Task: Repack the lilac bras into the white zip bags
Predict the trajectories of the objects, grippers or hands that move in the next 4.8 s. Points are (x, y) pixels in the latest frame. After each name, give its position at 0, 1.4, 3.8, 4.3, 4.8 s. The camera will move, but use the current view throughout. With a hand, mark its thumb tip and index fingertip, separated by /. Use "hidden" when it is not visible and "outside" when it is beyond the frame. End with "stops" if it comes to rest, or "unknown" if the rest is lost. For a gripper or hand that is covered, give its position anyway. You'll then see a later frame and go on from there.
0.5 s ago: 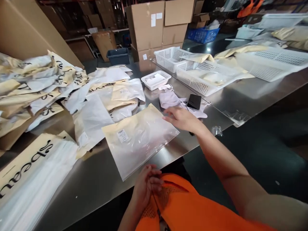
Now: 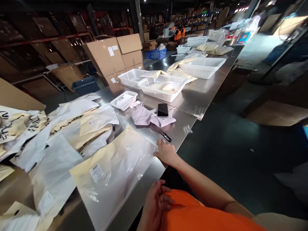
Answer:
white and cream zip bag with barcode label: (116, 175) (134, 183) hidden (130, 166) (114, 163)
lilac bra with tags: hidden hidden hidden (137, 167) (134, 185)
left hand: (162, 180)/(163, 182) outside/(129, 230) unknown
right hand: (154, 153)/(157, 147) (164, 172)/(169, 158) unknown

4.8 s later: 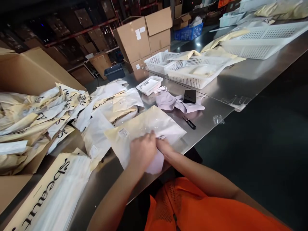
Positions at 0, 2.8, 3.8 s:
white and cream zip bag with barcode label: (142, 135) (42, 170) (42, 170)
lilac bra with tags: (156, 157) (143, 143) (148, 143)
clear plastic bra cup insert: hidden (142, 138) (168, 153)
left hand: (153, 139)/(153, 133) (113, 157)/(112, 155) (124, 156)/(122, 154)
right hand: (151, 138)/(149, 137) (173, 118)/(171, 117) (186, 139)/(185, 142)

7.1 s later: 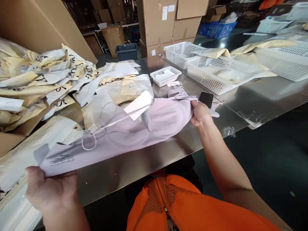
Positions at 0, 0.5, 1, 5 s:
lilac bra with tags: (142, 127) (141, 152) (143, 153) (138, 147)
left hand: (38, 158)/(53, 145) (92, 161)/(103, 157) (116, 156)/(108, 165) unknown
right hand: (185, 99)/(183, 100) (189, 115)/(194, 112) (183, 118)/(193, 114) (193, 126)/(202, 128)

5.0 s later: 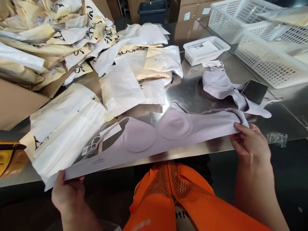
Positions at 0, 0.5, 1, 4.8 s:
white and cream zip bag with barcode label: (60, 112) (60, 112) (60, 112) (165, 124)
lilac bra with tags: (155, 132) (168, 133) (156, 141) (195, 170)
right hand: (235, 124)/(249, 129) (266, 126)/(302, 133) (165, 127)/(159, 116) (191, 149)/(187, 147)

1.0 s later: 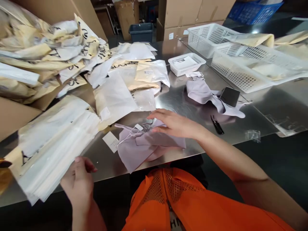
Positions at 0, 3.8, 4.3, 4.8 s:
white and cream zip bag with barcode label: (51, 122) (153, 128) (176, 132) (176, 131)
lilac bra with tags: (147, 144) (184, 170) (178, 155) (172, 140)
left hand: (79, 159)/(91, 166) (167, 127)/(162, 135) (169, 148)/(170, 153) (166, 147)/(158, 149)
right hand: (154, 131)/(148, 122) (179, 150)/(177, 149) unknown

